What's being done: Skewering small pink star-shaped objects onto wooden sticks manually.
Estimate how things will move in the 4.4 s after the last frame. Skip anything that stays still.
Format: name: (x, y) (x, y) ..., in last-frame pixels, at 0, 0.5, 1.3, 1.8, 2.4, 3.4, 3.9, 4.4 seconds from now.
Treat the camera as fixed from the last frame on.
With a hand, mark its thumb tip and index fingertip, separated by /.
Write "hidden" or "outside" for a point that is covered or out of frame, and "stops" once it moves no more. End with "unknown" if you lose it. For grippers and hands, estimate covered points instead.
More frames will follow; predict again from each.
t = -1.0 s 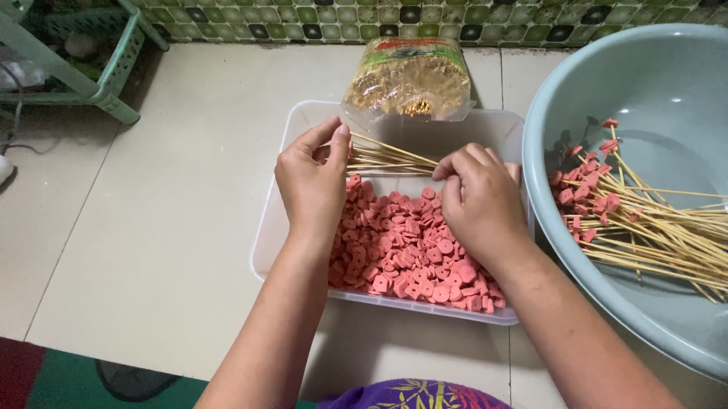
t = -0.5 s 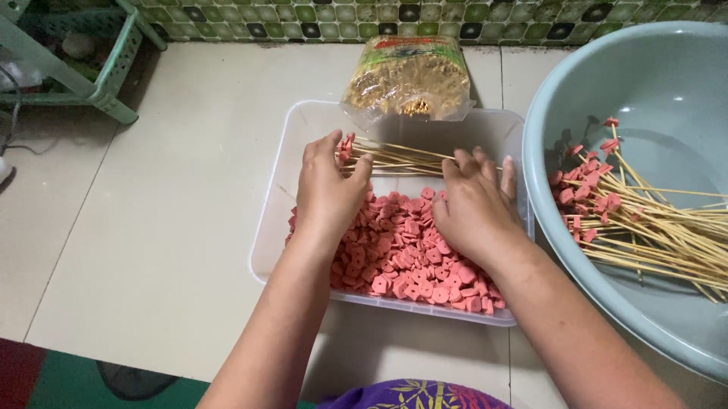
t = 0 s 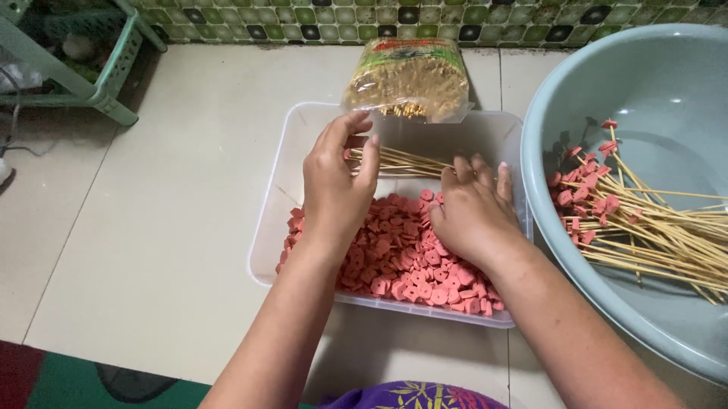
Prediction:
left hand: (372, 139)/(367, 113) (377, 140)/(363, 107) (391, 118)/(386, 110) (391, 131)/(387, 135) (424, 228)/(425, 230) (452, 279)/(447, 223) (424, 253)/(423, 246) (438, 227)/(435, 227)
right hand: (436, 213)/(452, 178) (437, 209)/(450, 178) (437, 205)/(441, 176) (437, 198)/(439, 176) (457, 158)/(435, 157) (445, 183)/(429, 174) (445, 183)/(430, 176) (440, 178)/(431, 175)

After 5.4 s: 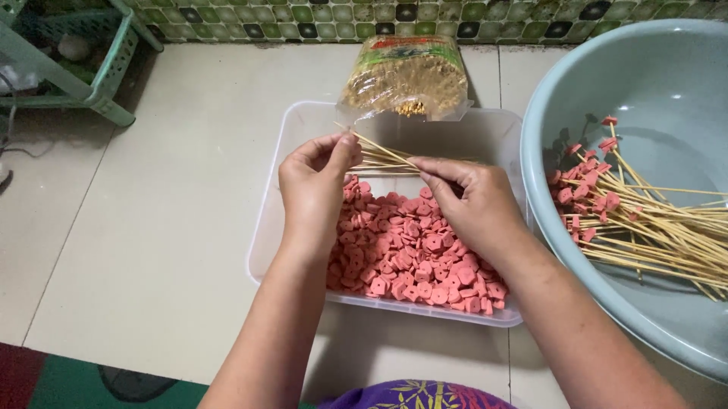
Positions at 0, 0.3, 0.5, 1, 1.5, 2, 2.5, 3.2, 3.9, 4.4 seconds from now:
small pink star-shaped piece: (361, 149) (339, 135) (338, 134) (333, 131) (335, 134) (339, 139) (339, 142) (332, 145) hidden hidden
left hand: (350, 138)/(350, 139) (340, 134)/(343, 139) (335, 136)/(339, 140) (338, 134)/(332, 135) (325, 125)/(333, 136) (339, 134)/(335, 141) (333, 137)/(336, 144) (314, 140)/(326, 146) (308, 124)/(343, 153) (397, 173)/(388, 154)
right hand: (432, 180)/(415, 169) (431, 184)/(412, 170) (430, 183)/(413, 171) (431, 188)/(415, 168) (430, 185)/(413, 170) (433, 184)/(415, 170) (433, 179)/(419, 167) (441, 175)/(426, 169) (453, 180)/(426, 184) (441, 201)/(440, 181)

